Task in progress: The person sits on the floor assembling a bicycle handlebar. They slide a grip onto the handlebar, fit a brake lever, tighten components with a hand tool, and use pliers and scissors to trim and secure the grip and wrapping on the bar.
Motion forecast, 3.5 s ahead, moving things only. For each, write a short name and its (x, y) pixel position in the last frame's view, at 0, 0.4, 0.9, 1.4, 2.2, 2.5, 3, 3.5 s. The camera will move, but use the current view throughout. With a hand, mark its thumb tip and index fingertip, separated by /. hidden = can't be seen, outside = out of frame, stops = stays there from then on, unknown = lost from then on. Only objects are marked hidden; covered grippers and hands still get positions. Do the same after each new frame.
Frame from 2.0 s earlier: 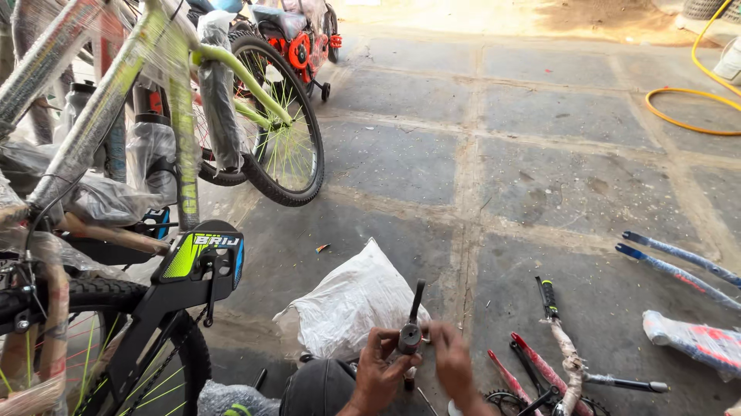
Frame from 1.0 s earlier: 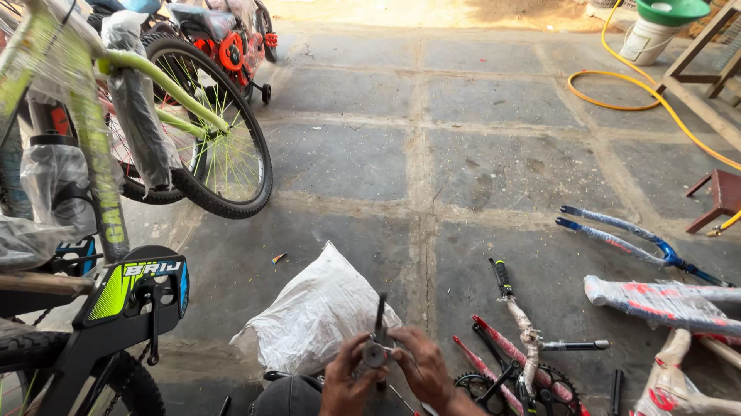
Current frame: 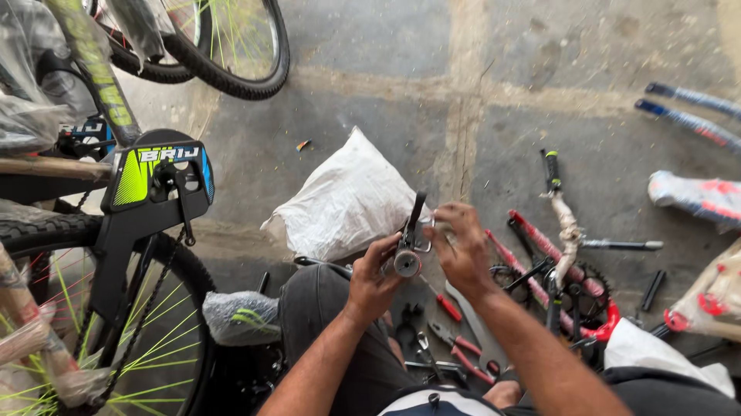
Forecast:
wrapped handlebar with red-ringed black grips and brake levers: (403, 265) (400, 268) (399, 268) (413, 262) (280, 300) (244, 352) (234, 353) (235, 355)
metal Allen key: (427, 237) (421, 251) (421, 277) (438, 234) (463, 277) (397, 316) (363, 326) (364, 325)
left hand: (412, 268)/(400, 235) (410, 271)/(400, 237) (411, 274)/(398, 239) (416, 271)/(405, 231) (203, 303)/(200, 292) (125, 370)/(97, 352) (132, 391)/(147, 376) (137, 400)/(153, 385)
right hand: (426, 233)/(433, 215) (423, 249)/(422, 248) (411, 306)/(421, 267) (436, 230)/(432, 236) (457, 304)/(453, 286) (402, 329)/(402, 318) (373, 332)/(365, 319) (368, 334)/(365, 322)

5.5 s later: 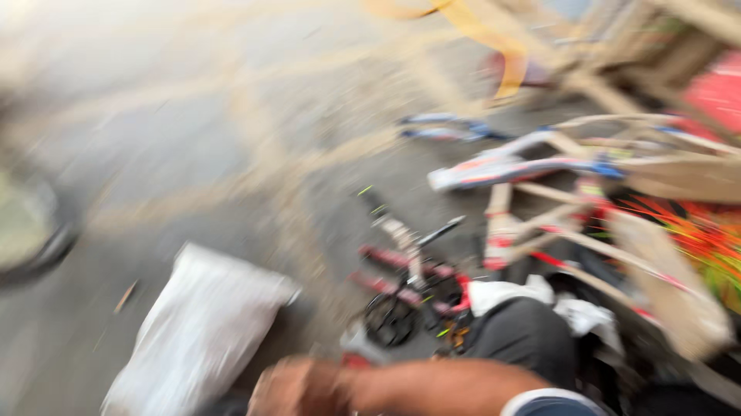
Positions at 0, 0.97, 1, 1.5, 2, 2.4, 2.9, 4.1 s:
right hand: outside/(258, 403) (323, 406)/(321, 396) (331, 397)/(332, 384) (353, 411)/(339, 405) (338, 414)/(333, 412) (328, 385)/(323, 384) outside outside

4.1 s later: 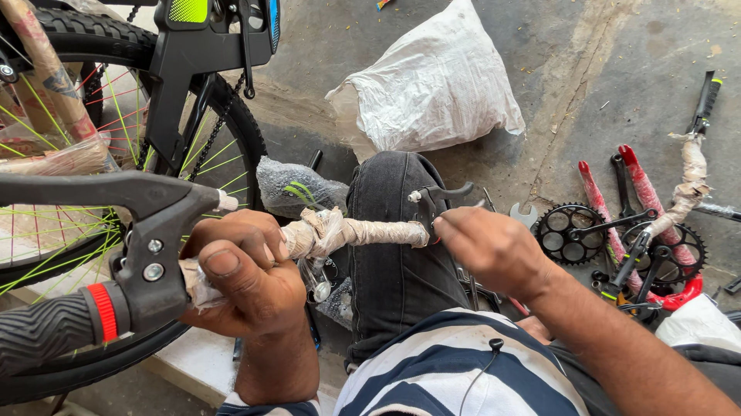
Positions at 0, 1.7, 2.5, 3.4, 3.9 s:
wrapped handlebar with red-ringed black grips and brake levers: (322, 233) (657, 57) (636, 210) (604, 220) (604, 220)
small black plastic fitting: (480, 228) (480, 228) (480, 228) (561, 205) (524, 193)
left hand: (219, 253)/(188, 229) outside (591, 159)/(584, 154) (597, 194)/(594, 204) (538, 181)/(550, 190)
right hand: (455, 241)/(440, 221) (524, 272)/(538, 270) (523, 276)/(534, 255) (589, 224)/(600, 201) (536, 257)/(547, 239)

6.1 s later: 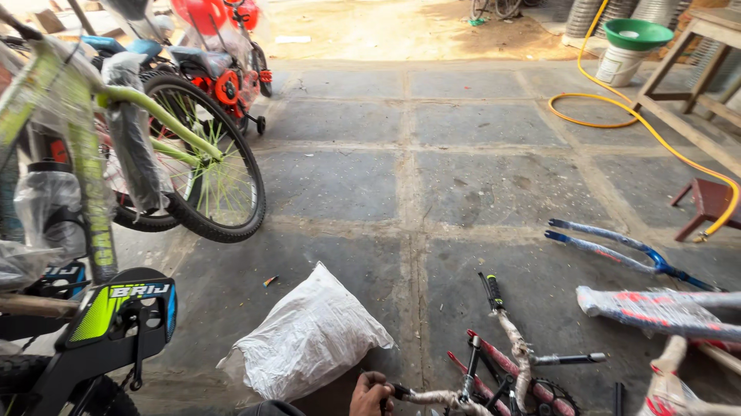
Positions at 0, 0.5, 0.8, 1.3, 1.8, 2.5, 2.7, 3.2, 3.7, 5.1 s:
small black plastic fitting: (387, 396) (401, 410) outside outside (398, 413) outside outside outside outside outside
left hand: (396, 373)/(391, 362) outside outside outside (390, 390)/(410, 403) (400, 402)/outside (407, 410)/outside outside outside outside

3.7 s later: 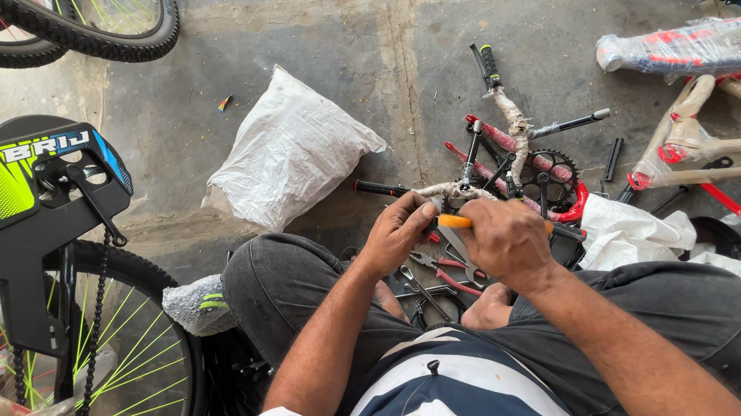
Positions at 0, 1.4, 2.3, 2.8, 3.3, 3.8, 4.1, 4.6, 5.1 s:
orange-handled scissors: (477, 224) (465, 216) (463, 216) (467, 248) (458, 223) (456, 251) (462, 257) (488, 214) (481, 210)
small black plastic fitting: (431, 220) (438, 212) (434, 209) (435, 211) (430, 208) (431, 208) (436, 205) (425, 196) (432, 212)
left hand: (428, 206)/(433, 216) (431, 213)/(437, 206) (429, 209)/(437, 203) (430, 214)/(433, 204) (424, 205)/(429, 197) (430, 207)/(432, 196) (429, 208)/(426, 192) (418, 194)/(429, 183) (420, 192)/(433, 209)
right hand: (456, 221)/(469, 217) (452, 217)/(462, 219) (450, 217)/(461, 217) (448, 217)/(443, 232) (443, 215)/(443, 218) (444, 217)/(439, 232) (459, 215)/(451, 229) (474, 216)/(480, 213) (473, 215)/(470, 208)

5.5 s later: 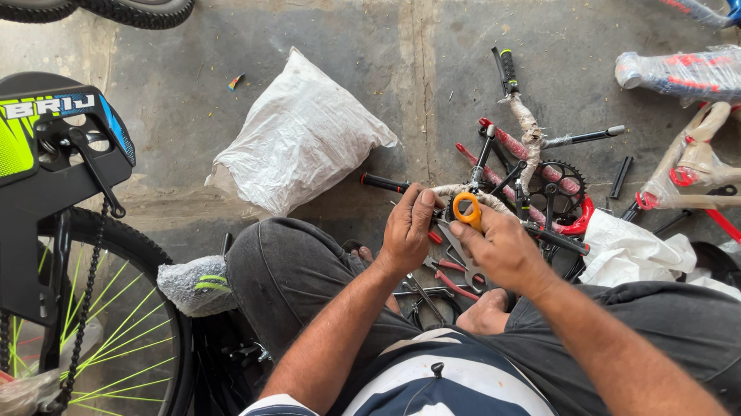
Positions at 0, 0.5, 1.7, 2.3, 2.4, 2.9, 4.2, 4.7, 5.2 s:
orange-handled scissors: (469, 222) (462, 224) (457, 251) (452, 258) (456, 254) (461, 232) (471, 222) (497, 235) (488, 221)
small black plastic fitting: (435, 211) (429, 214) (429, 210) (424, 206) (426, 206) (431, 209) (440, 199) (447, 200) (452, 211)
left hand: (428, 192)/(439, 206) (419, 189)/(432, 204) (420, 196)/(426, 197) (415, 198)/(420, 194) (417, 197)/(422, 193) (423, 197)/(427, 194) (431, 192)/(441, 195) (432, 188)/(452, 193) (446, 196)/(458, 206)
right hand: (458, 223)/(460, 211) (448, 224)/(452, 217) (443, 225)/(439, 234) (440, 222)/(433, 231) (442, 221)/(435, 229) (447, 216)/(450, 223) (439, 219)/(446, 214) (481, 220)/(484, 224) (479, 222)/(479, 212)

